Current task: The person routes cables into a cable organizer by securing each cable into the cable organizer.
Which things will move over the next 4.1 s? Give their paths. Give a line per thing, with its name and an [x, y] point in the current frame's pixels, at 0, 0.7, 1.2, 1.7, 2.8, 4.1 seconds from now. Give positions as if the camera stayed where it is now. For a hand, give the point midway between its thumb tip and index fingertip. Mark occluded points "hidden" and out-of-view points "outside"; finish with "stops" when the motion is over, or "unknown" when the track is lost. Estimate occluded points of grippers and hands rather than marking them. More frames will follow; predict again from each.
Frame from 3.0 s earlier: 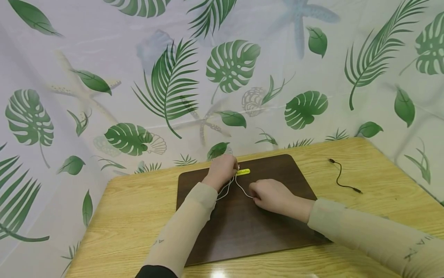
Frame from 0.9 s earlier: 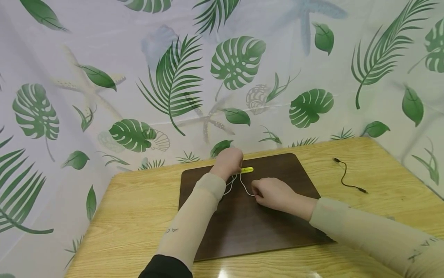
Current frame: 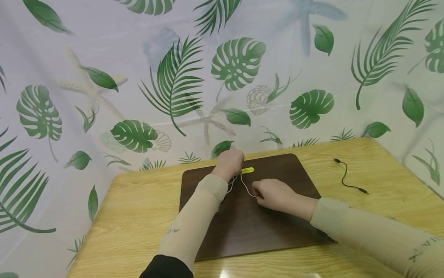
left hand: [244, 165] [244, 166] [243, 167] [242, 166] [263, 168] [292, 176]
right hand: [262, 192] [263, 195] [264, 195] [266, 196] [282, 195] [313, 193]

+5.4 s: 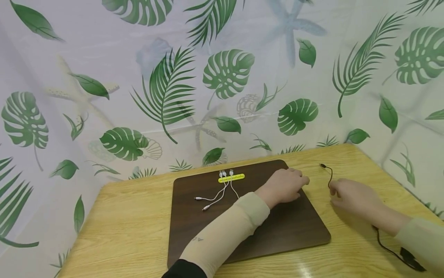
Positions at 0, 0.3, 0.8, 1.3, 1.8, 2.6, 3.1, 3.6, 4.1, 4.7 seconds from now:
short black USB cable: [330, 181] [330, 181] [330, 181] [330, 181] [330, 181] [327, 175] [328, 176] [321, 174] [327, 185] [322, 184]
left hand: [302, 185] [307, 184] [313, 183] [318, 183] [327, 187] [326, 192] [327, 193] [325, 192] [319, 181] [314, 175]
right hand: [331, 193] [337, 190] [342, 190] [342, 189] [342, 189] [337, 189] [337, 190] [335, 191] [331, 186] [329, 185]

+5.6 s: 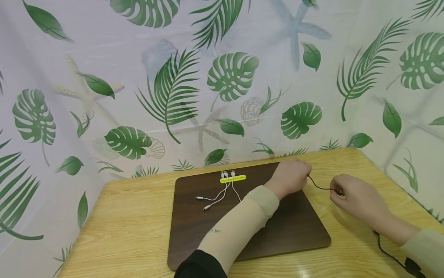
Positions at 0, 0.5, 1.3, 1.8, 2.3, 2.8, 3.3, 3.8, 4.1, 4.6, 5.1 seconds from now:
short black USB cable: [316, 186] [313, 183] [302, 184] [295, 183] [283, 179] [274, 177] [262, 176] [254, 176] [252, 176] [251, 180] [251, 182]
left hand: [303, 172] [298, 170] [287, 169] [281, 168] [270, 165] [261, 163] [252, 162] [245, 162] [245, 162] [243, 164] [244, 166]
right hand: [330, 188] [328, 185] [318, 185] [310, 184] [299, 181] [290, 179] [279, 178] [271, 177] [270, 177] [269, 180] [270, 183]

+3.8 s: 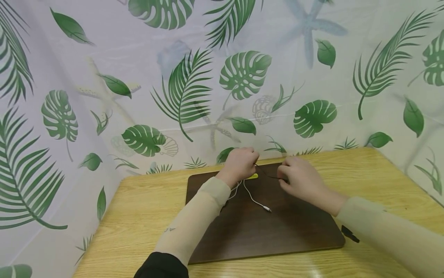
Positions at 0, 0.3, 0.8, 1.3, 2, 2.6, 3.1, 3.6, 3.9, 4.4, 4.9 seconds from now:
short black USB cable: [266, 175] [263, 175] [262, 179] [263, 181] [262, 189] [260, 191] stops
left hand: [257, 161] [256, 161] [255, 163] [255, 165] [252, 173] [253, 172] [255, 168] [252, 170] stops
right hand: [283, 176] [282, 176] [280, 180] [281, 183] [281, 191] [279, 193] [276, 193] stops

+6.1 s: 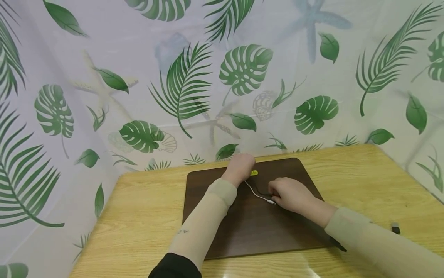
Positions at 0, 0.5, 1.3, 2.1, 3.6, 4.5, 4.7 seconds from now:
left hand: [253, 165] [254, 166] [253, 165] [253, 168] [284, 185] [303, 197] [308, 200]
right hand: [275, 192] [275, 192] [275, 191] [275, 193] [306, 203] [326, 211] [332, 213]

